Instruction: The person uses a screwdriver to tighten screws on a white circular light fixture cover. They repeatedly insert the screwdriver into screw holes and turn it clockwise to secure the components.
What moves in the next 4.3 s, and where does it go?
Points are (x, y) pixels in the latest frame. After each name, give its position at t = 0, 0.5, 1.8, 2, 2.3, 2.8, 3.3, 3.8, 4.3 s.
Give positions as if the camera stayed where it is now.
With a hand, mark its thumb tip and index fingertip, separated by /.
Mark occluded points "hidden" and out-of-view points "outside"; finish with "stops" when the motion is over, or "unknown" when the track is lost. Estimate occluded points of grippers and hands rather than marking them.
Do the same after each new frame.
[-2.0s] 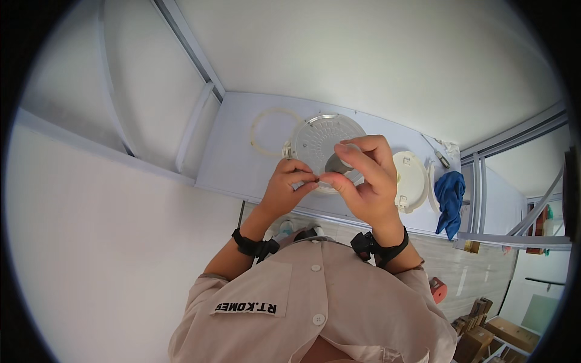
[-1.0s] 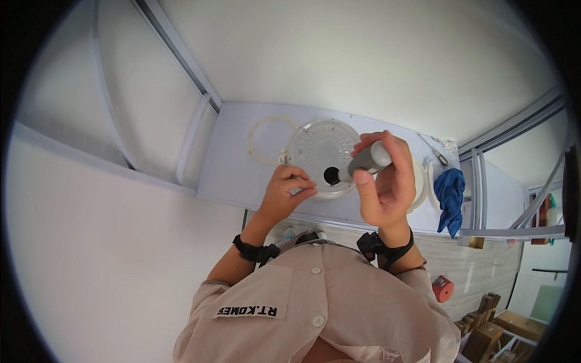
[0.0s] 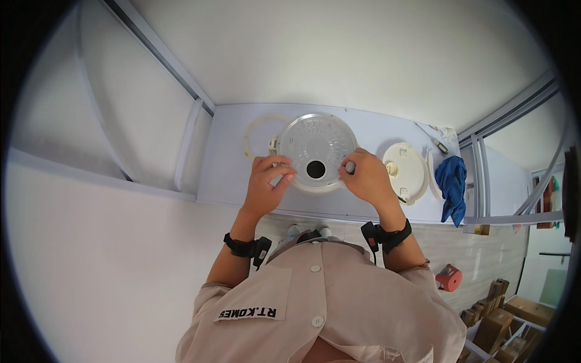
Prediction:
gray-handled screwdriver: (350, 168) (343, 172) (390, 168) (399, 160) (386, 160) (377, 156) (377, 160) (366, 161) (353, 166)
left hand: (290, 176)/(293, 173) (307, 178)/(305, 172) (316, 174)/(318, 169) (313, 172)/(316, 165) (302, 168)/(307, 161) (297, 168)/(301, 160) (308, 176)/(312, 168) (317, 178)/(318, 171) (320, 183)/(321, 178)
right hand: (344, 169)/(345, 168) (331, 173)/(331, 171) (396, 162)/(404, 130) (433, 167)/(435, 133) (433, 165)/(433, 138) (420, 158)/(422, 135) (396, 168)/(416, 126) (371, 174)/(384, 130) (349, 180)/(357, 144)

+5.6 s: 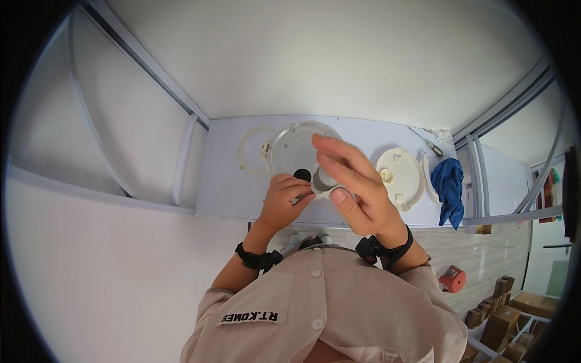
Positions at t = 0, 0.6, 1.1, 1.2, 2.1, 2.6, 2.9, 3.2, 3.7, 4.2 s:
right hand: (311, 199)/(310, 167) (326, 191)/(321, 161) (319, 196)/(316, 165) (311, 202)/(308, 171) (314, 198)/(307, 174) (317, 189)/(309, 167) (313, 195)/(306, 166) (307, 196)/(301, 166) (312, 191)/(306, 166) (313, 189)/(307, 167)

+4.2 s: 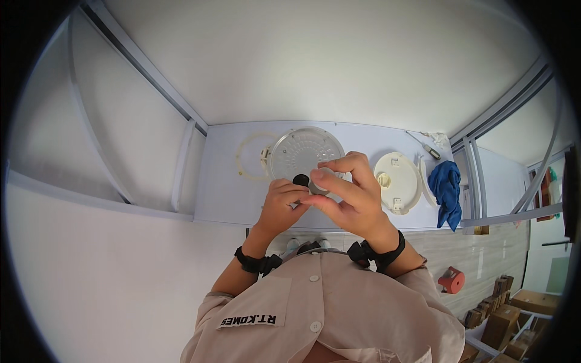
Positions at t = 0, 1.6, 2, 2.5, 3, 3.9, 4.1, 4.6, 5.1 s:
gray-handled screwdriver: (320, 184) (346, 182) (348, 178) (351, 180) (352, 182) (371, 182) (388, 181) (386, 177) (378, 176)
left hand: (311, 201)/(308, 197) (289, 195)/(285, 193) (313, 183)/(311, 178) (316, 182)/(315, 181) (319, 180)/(318, 179) (319, 188)/(324, 184) (319, 189)/(324, 183) (315, 192)/(317, 185) (309, 190)/(311, 182)
right hand: (314, 195)/(309, 174) (332, 186)/(336, 177) (334, 182)/(337, 170) (337, 183)/(339, 173) (337, 185)/(340, 176) (361, 189)/(371, 155) (396, 184)/(414, 143) (411, 179)/(432, 145) (407, 179)/(415, 131)

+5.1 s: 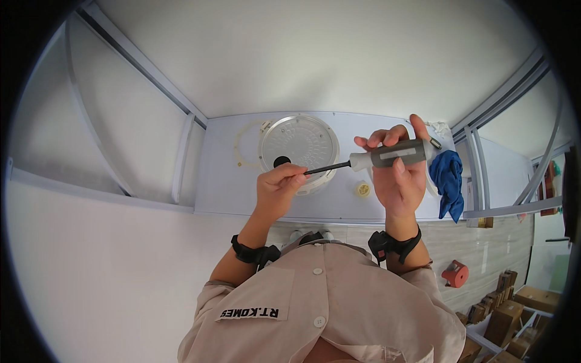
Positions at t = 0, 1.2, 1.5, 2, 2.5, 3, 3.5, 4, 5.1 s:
gray-handled screwdriver: (369, 160) (349, 157) (347, 157) (337, 151) (336, 151) (331, 152) (333, 154) stops
left hand: (304, 178)/(306, 170) (321, 179)/(320, 175) stops
right hand: (400, 162)/(407, 114) (344, 167)/(349, 130) (333, 171)/(354, 124) (328, 165)/(337, 106) (328, 160)/(330, 126) (318, 169)/(318, 117) (321, 169)/(322, 122) (326, 174)/(323, 139) (319, 172)/(321, 136)

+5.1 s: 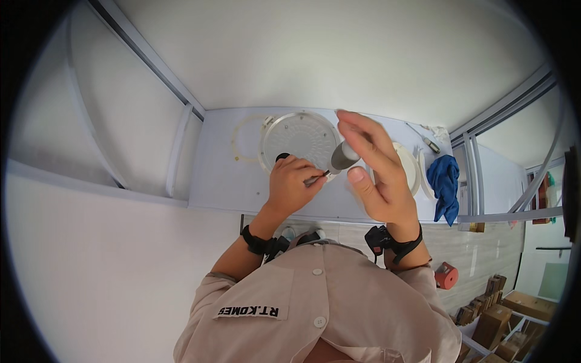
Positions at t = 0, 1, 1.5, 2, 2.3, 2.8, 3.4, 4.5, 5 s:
gray-handled screwdriver: (341, 159) (346, 157) (342, 158) (337, 152) (334, 152) (365, 152) (341, 165) (358, 176) (386, 167)
right hand: (328, 172)/(334, 135) (342, 165)/(345, 128) (333, 168)/(338, 131) (330, 160)/(333, 133) (328, 166)/(327, 125) (351, 153)/(348, 126) (333, 167)/(331, 156) (344, 180)/(339, 158) (388, 174)/(419, 127)

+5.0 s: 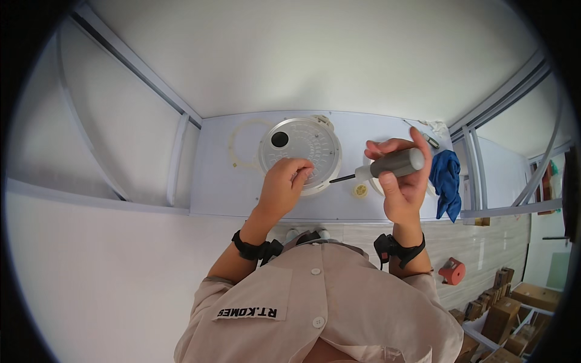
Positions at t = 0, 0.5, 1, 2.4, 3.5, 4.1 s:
gray-handled screwdriver: (379, 169) (378, 162) (380, 159) (368, 161) (342, 161) (342, 164)
left hand: (310, 170)/(310, 167) (309, 175)/(312, 169) (306, 181)/(312, 173) (318, 184)/(321, 174) stops
right hand: (381, 175)/(411, 125) (396, 169)/(426, 122) (406, 161)/(430, 116) (347, 176)/(404, 119) (330, 180)/(347, 127) (338, 181)/(340, 145)

